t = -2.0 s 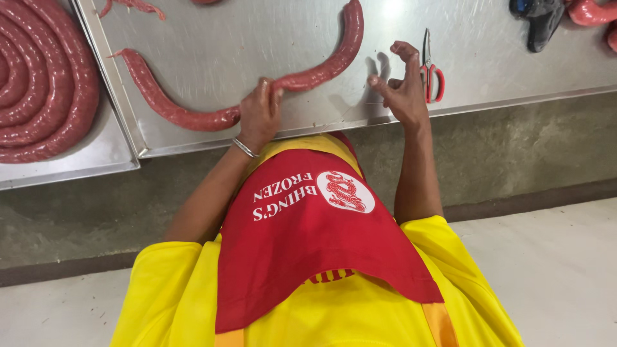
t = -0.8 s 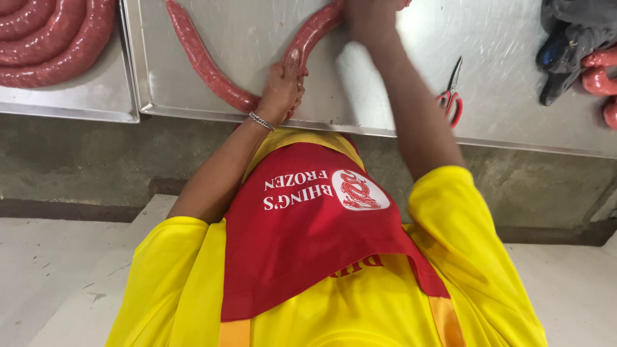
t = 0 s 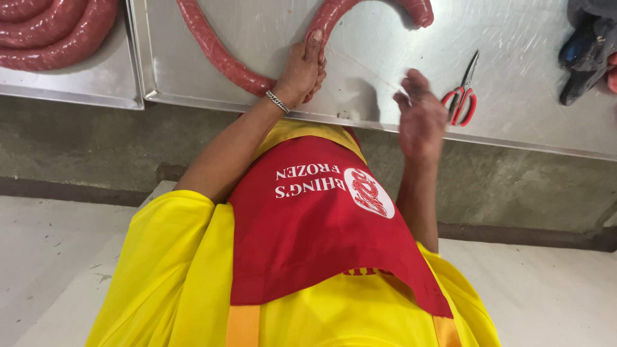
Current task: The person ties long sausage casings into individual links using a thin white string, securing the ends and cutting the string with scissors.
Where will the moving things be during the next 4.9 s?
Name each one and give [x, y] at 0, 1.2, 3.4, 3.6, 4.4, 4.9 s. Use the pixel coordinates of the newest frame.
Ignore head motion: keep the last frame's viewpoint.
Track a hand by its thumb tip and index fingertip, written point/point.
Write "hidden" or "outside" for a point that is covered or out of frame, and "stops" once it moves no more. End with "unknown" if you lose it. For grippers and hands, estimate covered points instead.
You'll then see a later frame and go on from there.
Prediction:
long red sausage: [316, 35] [313, 29] [326, 45] [328, 47] [332, 43] [332, 40]
thin white string: [371, 73] [373, 78] [453, 130] [447, 137] [428, 162] hidden
left hand: [319, 30]/[318, 60] [315, 5]/[311, 27] [327, 54]/[324, 67] [328, 47]/[328, 62] [335, 45]/[334, 60] [334, 55]/[337, 65]
right hand: [425, 106]/[417, 99] [300, 76]/[293, 75] [346, 38]/[339, 8] [366, 89]/[371, 55] [453, 191]/[448, 191] [345, 39]/outside

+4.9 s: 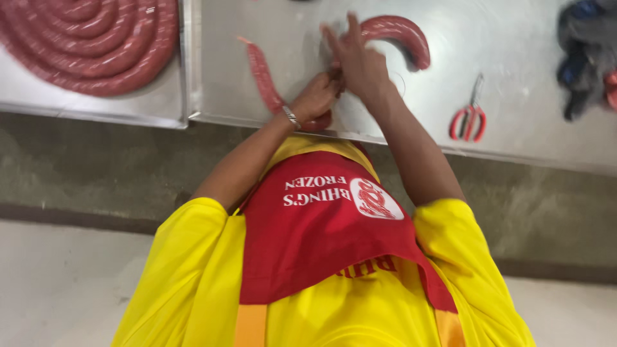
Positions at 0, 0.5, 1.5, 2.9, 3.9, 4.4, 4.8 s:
red-handled scissors: [470, 111] [470, 111] [470, 111] [470, 111] [470, 111] [461, 111] [371, 114]
thin white string: hidden hidden [479, 135] [500, 206] [472, 206] [330, 79] [329, 79]
left hand: [338, 79]/[341, 88] [348, 70]/[351, 78] [341, 90]/[345, 86] [333, 70]/[337, 75] [350, 87]/[357, 89] [330, 96]/[334, 104] [329, 97]/[333, 105]
right hand: [347, 66]/[333, 32] [408, 153]/[406, 141] [415, 72]/[435, 46] [442, 215]/[439, 217] [490, 229]/[492, 231] [449, 130]/[463, 129] [370, 128]/[390, 117]

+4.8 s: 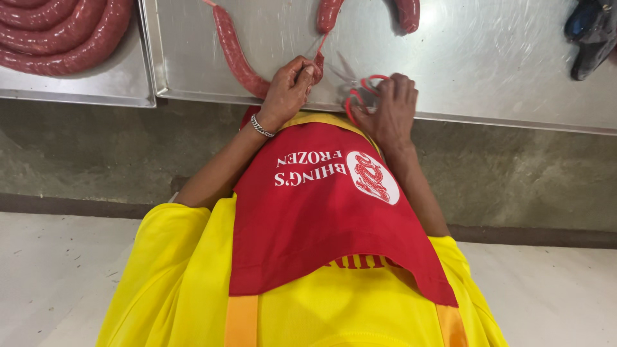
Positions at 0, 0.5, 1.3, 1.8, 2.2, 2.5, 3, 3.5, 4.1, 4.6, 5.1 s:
long red sausage: [323, 40] [326, 41] [325, 34] [328, 40] [333, 37] [340, 40] [353, 64] [359, 63] [351, 75] [349, 67] [377, 45]
red-handled scissors: [359, 87] [407, 89] [494, 68] stops
thin white string: [312, 47] hidden hidden [334, 70] [345, 47] [378, 66] hidden hidden hidden hidden hidden
left hand: [313, 68]/[318, 77] [318, 69]/[321, 79] [336, 57]/[348, 57] [321, 68]/[333, 74] [323, 69]/[330, 70] [298, 49]/[291, 30] [289, 50]/[277, 27] [287, 41]/[270, 3] [304, 49]/[305, 51] [292, 38]/[298, 51] [289, 27]/[292, 40]
right hand: [360, 102]/[382, 89] [413, 89]/[423, 98] [346, 89]/[324, 65] [331, 86]/[333, 81] [368, 66]/[366, 29] [415, 26]/outside [288, 58]/[261, 4] [306, 35]/[305, 33] [308, 50]/[318, 35] [317, 12]/[318, 4] [290, 94]/[302, 66]

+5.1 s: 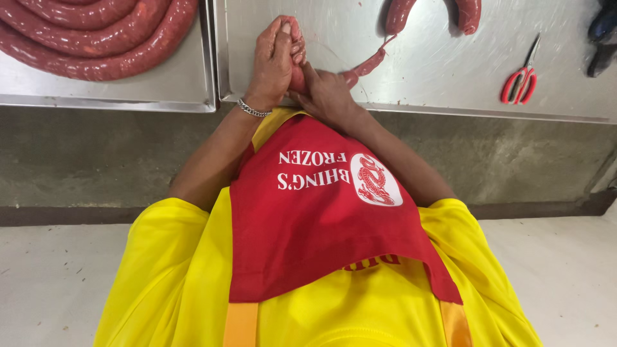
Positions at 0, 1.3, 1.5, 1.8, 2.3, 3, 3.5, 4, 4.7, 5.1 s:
long red sausage: [384, 46] [380, 38] [381, 35] [379, 30] [370, 29] [365, 30] [362, 12] [352, 7] [346, 13] [347, 22]
thin white string: hidden [319, 44] [313, 44] [294, 43] hidden hidden hidden hidden [283, 54] [278, 56]
left hand: [293, 26]/[296, 39] [267, 23]/[277, 35] [261, 22]/[270, 35] [266, 23]/[274, 36] [274, 36]/[282, 44] [276, 46]/[283, 55] [245, 38]/[250, 32] [218, 46]/[221, 40] [234, 29]/[233, 13] [261, 15]/[264, 36]
right hand: [290, 94]/[302, 65] [278, 91]/[289, 67] [282, 81]/[293, 68] [283, 89]/[291, 58] [284, 41]/[274, 30] [284, 52]/[287, 43] [286, 45]/[286, 41] [266, 31]/[268, 31] [247, 30]/[249, 29] [261, 46]/[270, 51]

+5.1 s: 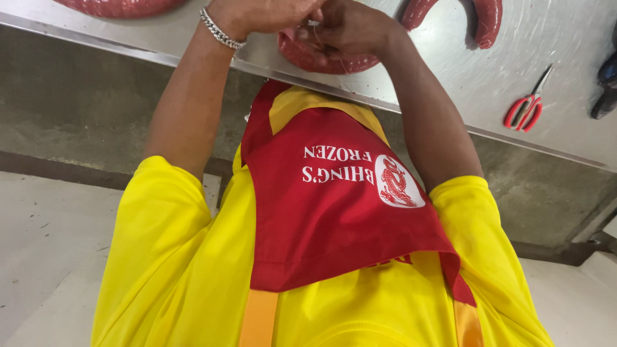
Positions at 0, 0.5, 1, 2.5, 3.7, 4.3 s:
long red sausage: [406, 27] [390, 25] [361, 20] [395, 12] [412, 21] [416, 18]
thin white string: [326, 46] [350, 32] hidden hidden hidden hidden
left hand: [323, 2]/[317, 24] [308, 17]/[312, 25] outside outside outside [317, 9]/outside
right hand: [311, 33]/[317, 40] [429, 2]/[384, 13] [590, 58]/[600, 41] outside [330, 6]/[331, 12] [337, 14]/[329, 12]

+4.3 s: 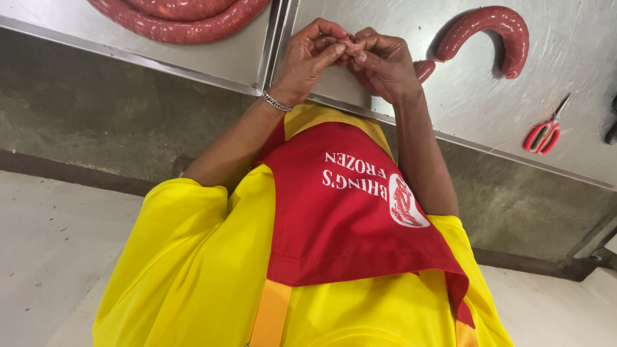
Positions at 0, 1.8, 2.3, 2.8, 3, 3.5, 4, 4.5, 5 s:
long red sausage: [435, 61] [439, 52] [449, 49] [412, 49] [412, 44] [407, 38] [397, 66] [399, 71] [397, 78]
short sausage piece with loose casing: hidden hidden [380, 6] [314, 42] [315, 45] [327, 44] [397, 27] [373, 33] [380, 33]
left hand: [343, 46]/[343, 37] [320, 43]/[321, 26] [320, 37]/[321, 27] [299, 22]/[303, 26] [301, 22]/[298, 21] [314, 27]/[311, 18] [322, 49]/[325, 42] [331, 50]/[327, 52] [335, 61]/[330, 60]

